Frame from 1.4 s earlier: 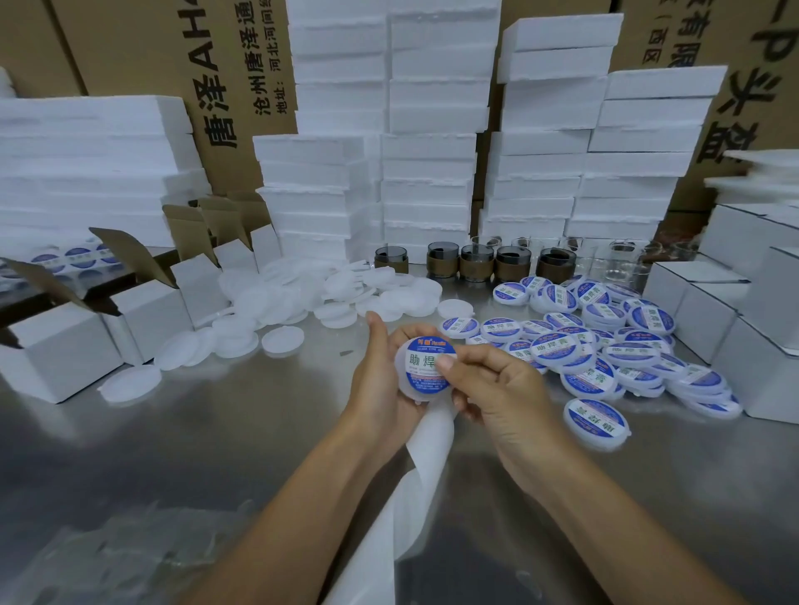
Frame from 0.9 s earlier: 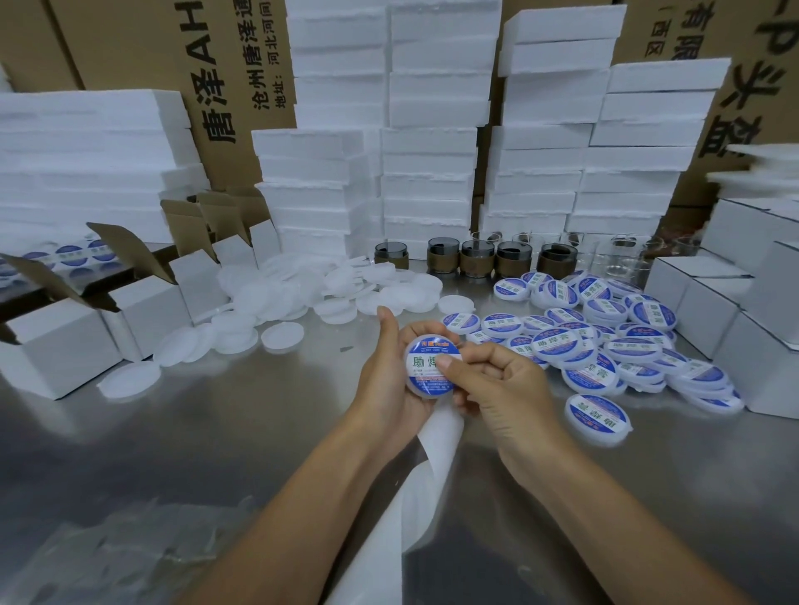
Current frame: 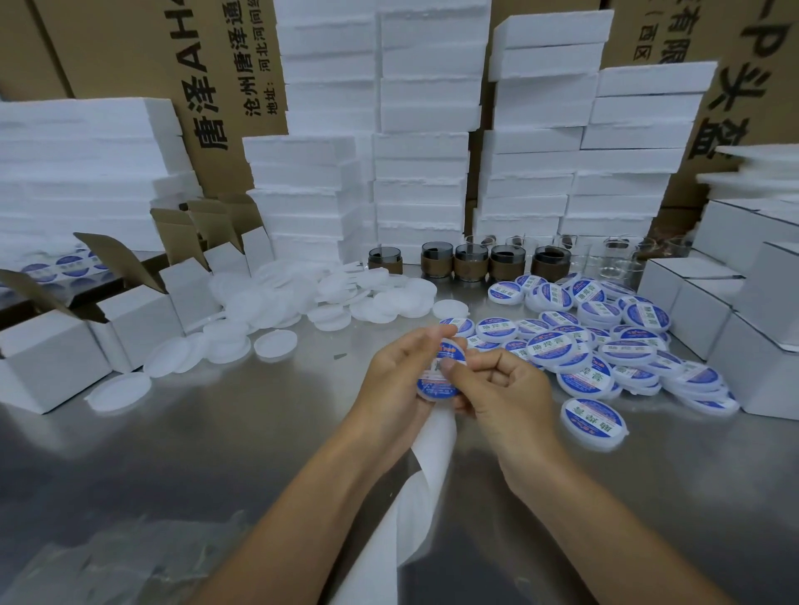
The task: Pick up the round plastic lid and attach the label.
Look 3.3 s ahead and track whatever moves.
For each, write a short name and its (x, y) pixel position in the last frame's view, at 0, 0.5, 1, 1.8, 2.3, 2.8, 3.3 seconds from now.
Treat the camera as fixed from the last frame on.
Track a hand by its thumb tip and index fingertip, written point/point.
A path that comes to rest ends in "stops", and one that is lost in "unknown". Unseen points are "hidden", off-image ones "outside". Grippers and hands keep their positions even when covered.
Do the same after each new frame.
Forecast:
round plastic lid with blue label: (439, 369) (443, 363) (441, 363) (452, 350) (460, 345) (441, 350) (490, 323)
left hand: (440, 332)/(464, 338) (445, 347)/(462, 328) (443, 344)/(461, 332) (453, 349)/(455, 334) (454, 351)/(458, 342) (435, 333)/(446, 334) (422, 328)/(427, 330)
right hand: (440, 358)/(451, 363) (459, 354)/(462, 359) (447, 353)/(483, 360) (453, 346)/(449, 350) (477, 331)/(478, 334) (446, 353)/(448, 312) (497, 336)/(507, 294)

